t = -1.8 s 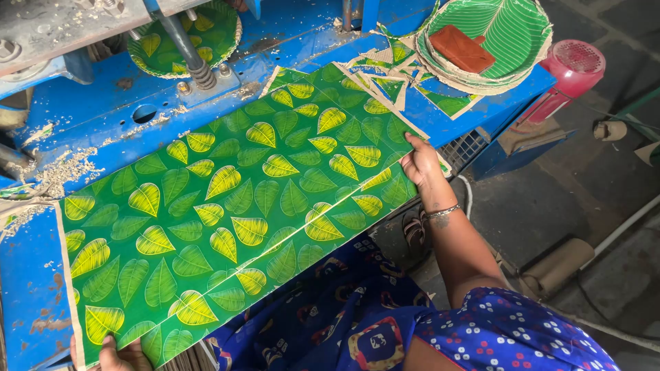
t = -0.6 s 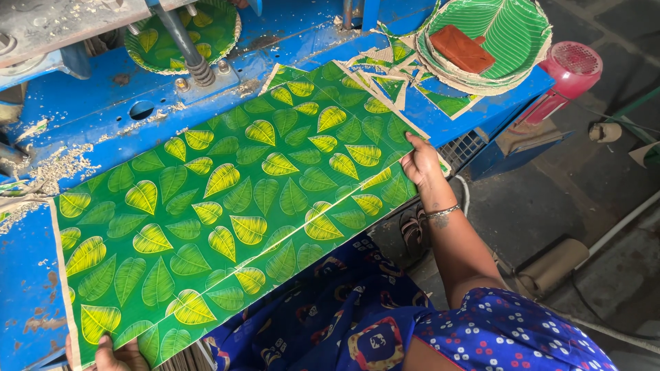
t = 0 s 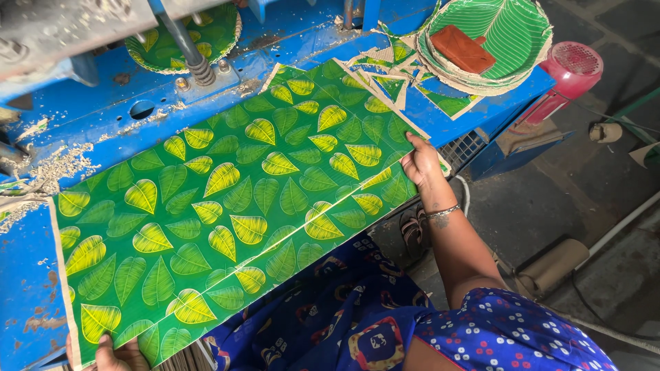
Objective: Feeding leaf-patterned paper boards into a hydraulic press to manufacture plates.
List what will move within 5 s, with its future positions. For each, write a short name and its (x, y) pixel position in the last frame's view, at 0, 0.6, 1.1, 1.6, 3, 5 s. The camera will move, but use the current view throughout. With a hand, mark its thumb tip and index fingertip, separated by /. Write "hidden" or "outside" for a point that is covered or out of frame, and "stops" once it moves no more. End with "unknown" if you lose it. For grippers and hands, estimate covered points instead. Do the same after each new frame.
green leaf-patterned paper board: (241, 194) (243, 196) (207, 217) (145, 192) outside (93, 10)
left hand: (108, 339)/(79, 333) (101, 337)/(53, 340) outside outside outside outside
right hand: (409, 132)/(403, 130) (416, 134)/(422, 112) (532, 112)/(499, 97) (514, 68)/(453, 27) outside outside

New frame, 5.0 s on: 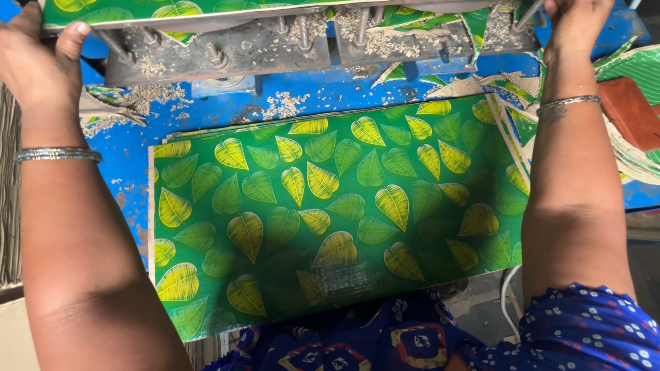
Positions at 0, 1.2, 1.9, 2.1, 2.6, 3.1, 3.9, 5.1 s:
green leaf-patterned paper board: (335, 211) (335, 211) (335, 211) (335, 211) (329, 212) (324, 211) (318, 191) (316, 183)
left hand: (86, 42)/(51, 19) (89, 29)/(41, 24) (74, 54)/(28, 30) (165, 199)/(128, 174) (201, 281)/(165, 272) (197, 276)/(169, 280) (161, 259)/(152, 241) (171, 255)/(170, 242)

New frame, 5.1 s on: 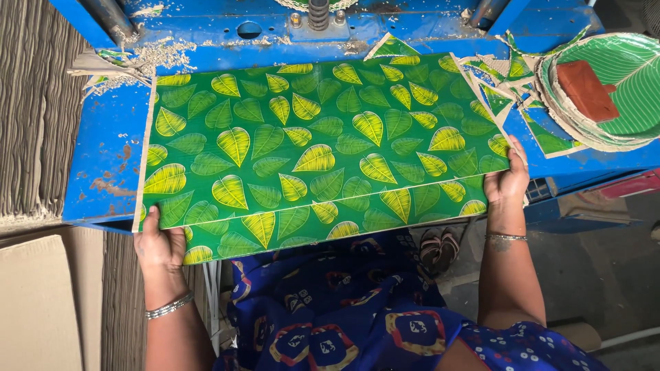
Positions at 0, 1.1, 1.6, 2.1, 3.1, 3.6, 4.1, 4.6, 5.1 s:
green leaf-patterned paper board: (318, 137) (320, 137) (320, 137) (320, 135) (321, 135) (321, 135) (321, 135) (322, 134) (333, 146)
left hand: (153, 208)/(151, 194) (152, 208)/(152, 195) (153, 209)/(151, 195) (153, 209)/(150, 196) (153, 209)/(150, 196) (153, 210)/(151, 196) (153, 210)/(144, 195) (158, 208)/(126, 189) (93, 268)/(57, 218)
right hand: (514, 149)/(510, 134) (513, 147)/(509, 135) (513, 147)/(509, 134) (513, 147)/(509, 135) (513, 147)/(509, 134) (514, 147)/(510, 135) (514, 147)/(511, 134) (515, 149)/(519, 132) (615, 145)/(600, 129)

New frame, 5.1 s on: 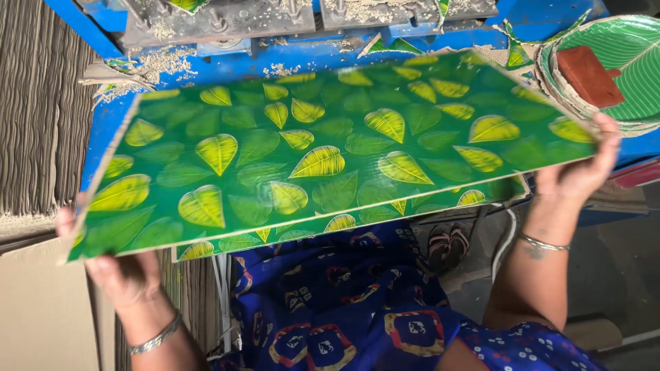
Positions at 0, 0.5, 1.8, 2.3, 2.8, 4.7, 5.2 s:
green leaf-patterned paper board: (328, 142) (320, 129) outside outside outside hidden hidden
left hand: (103, 260)/(70, 213) (23, 317)/(9, 249) outside unknown
right hand: (611, 139)/(597, 124) outside outside outside outside unknown

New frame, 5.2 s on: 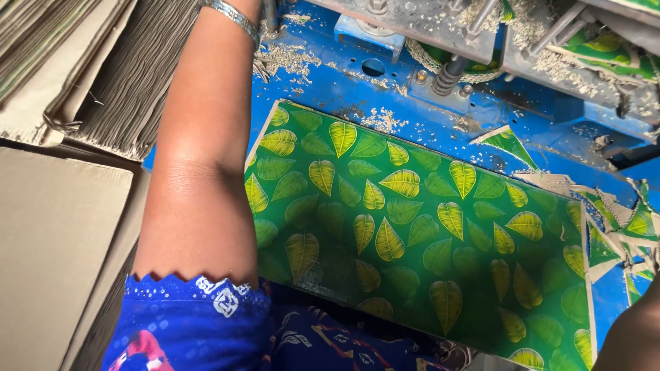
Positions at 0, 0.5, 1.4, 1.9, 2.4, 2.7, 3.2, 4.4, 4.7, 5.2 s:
green leaf-patterned paper board: (412, 229) (412, 229) (379, 191) (379, 195) (380, 195) (379, 191) (393, 183) (400, 186) stops

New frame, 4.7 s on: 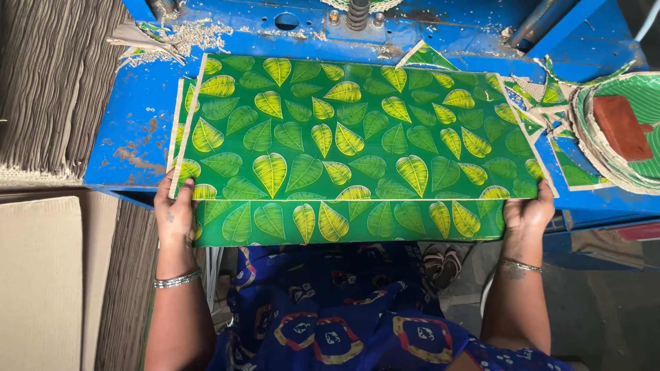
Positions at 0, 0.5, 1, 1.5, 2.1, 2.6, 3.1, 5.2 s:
green leaf-patterned paper board: (354, 125) (355, 129) (354, 130) (354, 129) (355, 129) (355, 129) (354, 129) outside
left hand: (189, 181)/(182, 167) (188, 180)/(181, 167) (186, 180)/(180, 166) (186, 178)/(180, 165) (186, 178)/(180, 165) (186, 179)/(179, 165) (185, 178)/(168, 160) outside
right hand: (548, 179)/(537, 163) (544, 179)/(551, 165) stops

